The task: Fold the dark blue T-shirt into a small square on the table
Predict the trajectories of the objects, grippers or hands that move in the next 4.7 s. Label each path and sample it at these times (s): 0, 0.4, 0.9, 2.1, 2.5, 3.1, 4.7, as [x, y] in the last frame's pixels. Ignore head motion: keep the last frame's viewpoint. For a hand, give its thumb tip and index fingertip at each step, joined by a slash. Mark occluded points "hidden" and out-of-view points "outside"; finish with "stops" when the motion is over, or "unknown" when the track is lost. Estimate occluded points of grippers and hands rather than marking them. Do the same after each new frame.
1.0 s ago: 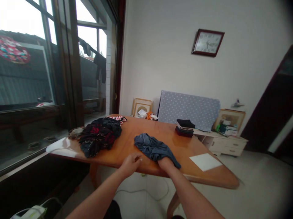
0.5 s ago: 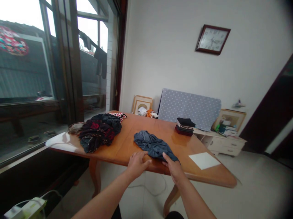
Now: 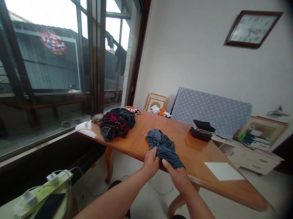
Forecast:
dark blue T-shirt: [164, 148] [169, 144] [172, 143] [173, 143] [173, 149] [161, 152] [162, 152]
right hand: [166, 160]/[164, 151] [186, 149]/[184, 143] [206, 141]/[203, 140] unknown

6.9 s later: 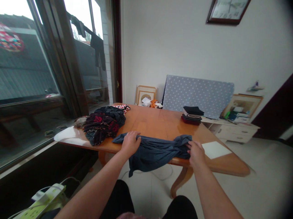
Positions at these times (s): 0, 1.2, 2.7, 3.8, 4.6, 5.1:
dark blue T-shirt: [154, 151] [156, 155] [157, 152] [157, 152] [151, 153] [161, 148]
left hand: [140, 138]/[140, 135] [167, 130]/[169, 126] [142, 144]/[146, 142] [142, 156]/[144, 154] [133, 148]/[133, 150] [145, 146]/[145, 148]
right hand: [189, 141]/[192, 142] [171, 134]/[170, 128] [188, 146]/[191, 147] [187, 143]/[187, 141] [156, 155]/[156, 152] [159, 146]/[152, 157]

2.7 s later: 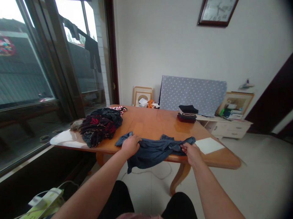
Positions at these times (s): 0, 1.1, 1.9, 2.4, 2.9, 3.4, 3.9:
dark blue T-shirt: [154, 151] [153, 150] [147, 152] [156, 146] [153, 147] [164, 155] [173, 143]
left hand: [138, 144]/[142, 141] [138, 155]/[141, 153] [129, 147]/[129, 150] [140, 145]/[141, 147] [150, 154]/[149, 146] [158, 151]/[165, 136] [153, 141]/[155, 141]
right hand: [183, 144]/[186, 144] [182, 141]/[182, 139] [152, 154]/[152, 151] [154, 144]/[149, 155] [157, 137]/[158, 137] [156, 145]/[154, 149] [186, 119]/[184, 114]

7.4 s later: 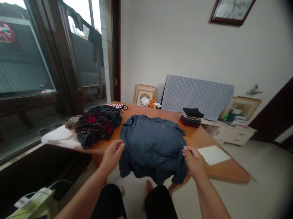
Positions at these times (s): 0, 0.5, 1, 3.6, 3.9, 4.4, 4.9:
dark blue T-shirt: [153, 146] [152, 147] [153, 150] [150, 143] [151, 131] [156, 85] [151, 127]
left hand: [124, 145]/[123, 142] [122, 170]/[118, 167] [113, 170]/[114, 169] unknown
right hand: [185, 147]/[183, 146] [179, 179]/[183, 180] [192, 181]/[188, 178] [212, 131]/[208, 130] [179, 110]/[180, 110] [211, 82]/[211, 81] [191, 134]/[191, 134]

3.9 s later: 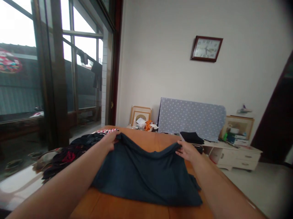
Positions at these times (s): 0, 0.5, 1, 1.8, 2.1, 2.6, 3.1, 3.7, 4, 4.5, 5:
dark blue T-shirt: [146, 173] [150, 116] [147, 164] [147, 175] [146, 176] [145, 178] [134, 174] [139, 176] [145, 174] stops
left hand: [121, 131]/[120, 133] [105, 99]/[107, 100] [104, 171]/[104, 172] [89, 191]/[94, 185] [99, 191]/[103, 187] [93, 194]/[97, 190] stops
right hand: [178, 141]/[179, 141] [208, 112]/[207, 110] [198, 172]/[197, 171] [206, 200]/[206, 193] [198, 199]/[196, 190] [203, 197]/[203, 191] [157, 206]/[149, 197] [190, 187]/[190, 182] [207, 194]/[210, 191] stops

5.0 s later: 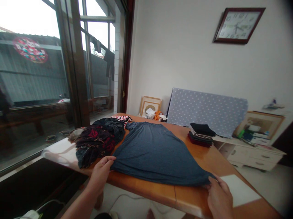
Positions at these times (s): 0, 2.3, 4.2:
dark blue T-shirt: [154, 154] [168, 111] [156, 160]
left hand: [114, 161]/[116, 160] [130, 96]/[131, 94] [118, 158]/[115, 161]
right hand: [210, 177]/[213, 175] [223, 115]/[228, 113] [212, 181]/[211, 184]

